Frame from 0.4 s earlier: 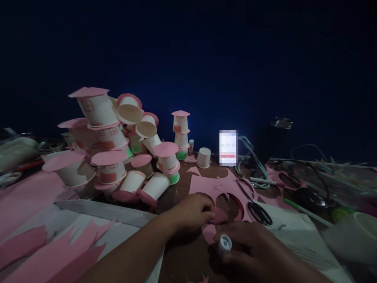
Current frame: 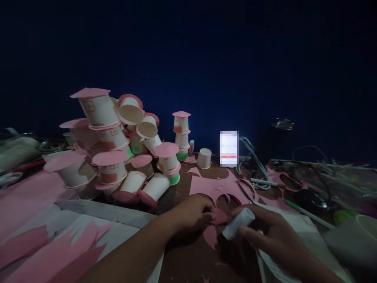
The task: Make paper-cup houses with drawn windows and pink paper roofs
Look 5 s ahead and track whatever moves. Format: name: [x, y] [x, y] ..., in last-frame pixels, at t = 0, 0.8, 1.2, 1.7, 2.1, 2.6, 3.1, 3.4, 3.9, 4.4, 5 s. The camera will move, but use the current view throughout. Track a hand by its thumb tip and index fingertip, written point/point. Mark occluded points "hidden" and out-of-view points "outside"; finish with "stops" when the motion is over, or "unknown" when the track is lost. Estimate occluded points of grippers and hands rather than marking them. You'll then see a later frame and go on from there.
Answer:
white glue stick: [237, 224] [223, 230] [259, 215] [269, 195] [287, 187] [274, 195] [290, 198] stops
slit pink paper circle: [214, 225] [213, 224] [216, 224] [217, 212] [215, 192] [217, 193] [227, 197] [234, 208] [233, 198] stops
left hand: [218, 218]/[217, 222] [217, 218]/[217, 220] [214, 220]/[215, 221] [214, 207]/[214, 212] [210, 190]/[211, 194] [212, 191]/[210, 199] [219, 207]/[225, 202] [227, 220]/[235, 208] [216, 189]/[214, 187] [226, 198]/[219, 203] [229, 203]/[221, 206]
right hand: [239, 228]/[232, 218] [223, 235]/[220, 240] [256, 211]/[244, 212] [267, 186]/[267, 194] [289, 181]/[291, 189] [272, 190]/[273, 192] [254, 192]/[245, 208] [235, 202]/[242, 216] [239, 199]/[243, 212] [238, 200]/[239, 209] [238, 200]/[238, 208]

